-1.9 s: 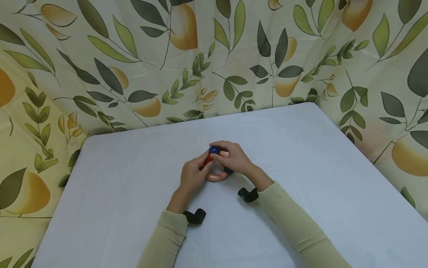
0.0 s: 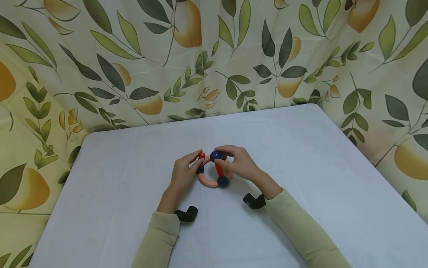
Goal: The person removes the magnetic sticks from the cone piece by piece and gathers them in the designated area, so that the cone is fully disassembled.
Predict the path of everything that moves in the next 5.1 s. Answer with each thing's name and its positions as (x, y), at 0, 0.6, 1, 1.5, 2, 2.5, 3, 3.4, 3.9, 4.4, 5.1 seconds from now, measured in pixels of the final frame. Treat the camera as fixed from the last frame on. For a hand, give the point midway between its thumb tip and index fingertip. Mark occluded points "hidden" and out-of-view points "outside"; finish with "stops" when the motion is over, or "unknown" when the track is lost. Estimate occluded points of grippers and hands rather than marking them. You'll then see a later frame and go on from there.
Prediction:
blue magnetic ball: (216, 156) (216, 157) (217, 155) (220, 147) (220, 146) (219, 146) (224, 140) (231, 136) (238, 136) (240, 140) (240, 142)
curved peach magnetic stick: (229, 173) (223, 164) stops
left hand: (210, 155) (221, 165) (229, 166) (232, 167) (224, 156) (227, 149) (229, 147) (229, 147) (229, 148) (223, 147) (233, 177)
right hand: (222, 156) (224, 155) (223, 154) (225, 146) (226, 144) (225, 144) (231, 138) (239, 134) (245, 135) (249, 137) (244, 159)

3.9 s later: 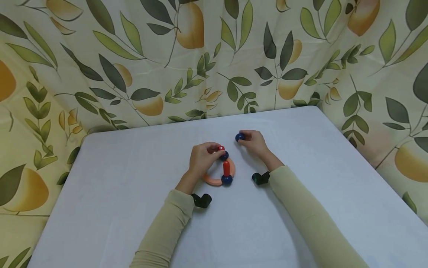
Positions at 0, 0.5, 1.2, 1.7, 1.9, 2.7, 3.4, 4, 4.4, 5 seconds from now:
red magnetic stick: (227, 169) (227, 169) (227, 169) (226, 168) (227, 168) (230, 165) (243, 159) stops
left hand: (230, 149) (224, 148) (235, 178) stops
right hand: (246, 136) (250, 139) (245, 161) (234, 166) (233, 166) (236, 163) (250, 158) stops

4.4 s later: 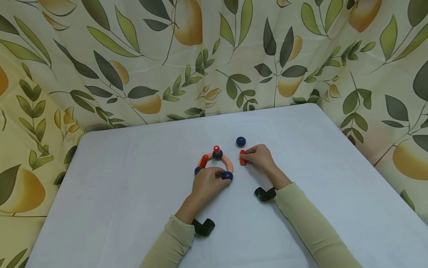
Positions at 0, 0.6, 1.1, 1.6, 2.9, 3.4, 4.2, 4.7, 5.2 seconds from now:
red magnetic stick: (203, 162) (203, 162) (203, 162) (203, 162) (202, 161) (214, 163) (253, 160) (253, 159) (250, 157)
left hand: (235, 176) (235, 176) (224, 163) (208, 163) (208, 168) stops
right hand: (250, 156) (250, 155) (246, 149) (225, 159) (210, 160) (222, 160) (260, 157) (260, 156) (257, 154)

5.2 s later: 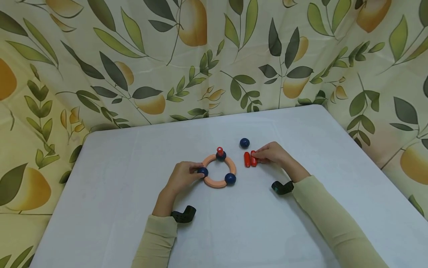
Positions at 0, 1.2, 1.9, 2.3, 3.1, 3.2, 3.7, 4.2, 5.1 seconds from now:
red magnetic stick: (220, 151) (220, 151) (219, 151) (221, 151) (238, 151) (243, 151) (262, 156) (262, 159) (258, 159)
left hand: (212, 170) (227, 156) stops
right hand: (260, 156) (244, 152) (226, 152) (227, 151) (245, 146) (250, 146) (271, 150) (269, 153) (265, 154)

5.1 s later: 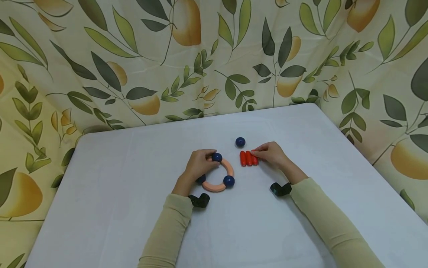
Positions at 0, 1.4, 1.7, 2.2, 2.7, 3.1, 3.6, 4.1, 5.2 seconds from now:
blue magnetic ball: (229, 181) (229, 181) (229, 181) (228, 180) (227, 178) (228, 174) (228, 172) stops
curved peach magnetic stick: (214, 188) (219, 188) (220, 188) (220, 188) (219, 187) (219, 188) (216, 188) (212, 187) (249, 159)
curved peach magnetic stick: (228, 166) (228, 166) (228, 166) (226, 164) (225, 164) (224, 160) stops
left hand: (226, 156) (230, 189) (228, 190) (229, 188) (228, 188) (228, 189) (223, 179) (212, 177) (213, 177)
right hand: (260, 153) (241, 168) (236, 177) (235, 179) (233, 177) (235, 173) (233, 172) (224, 188) (262, 164)

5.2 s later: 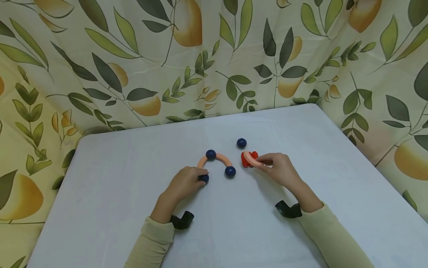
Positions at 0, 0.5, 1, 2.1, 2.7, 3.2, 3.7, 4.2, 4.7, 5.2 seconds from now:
blue magnetic ball: (230, 172) (230, 172) (230, 172) (231, 171) (232, 165) (232, 165) (226, 161) stops
blue magnetic ball: (204, 179) (204, 179) (204, 179) (206, 183) (215, 185) (214, 185) (223, 184) (249, 150) (253, 142) (252, 143)
blue magnetic ball: (211, 155) (211, 155) (211, 155) (208, 157) (206, 161) (206, 161) (199, 162) stops
curved peach magnetic stick: (251, 160) (265, 156) (267, 159) hidden (263, 161) stops
curved peach magnetic stick: (224, 159) (224, 159) (224, 159) (222, 160) (220, 159) (220, 159) (212, 157) stops
curved peach magnetic stick: (201, 162) (201, 162) (201, 162) (201, 166) (202, 169) (202, 168) (199, 170) stops
right hand: (264, 165) (276, 159) (276, 162) (261, 160) (231, 178) (218, 186) (228, 183) (254, 149) (259, 141) (257, 141)

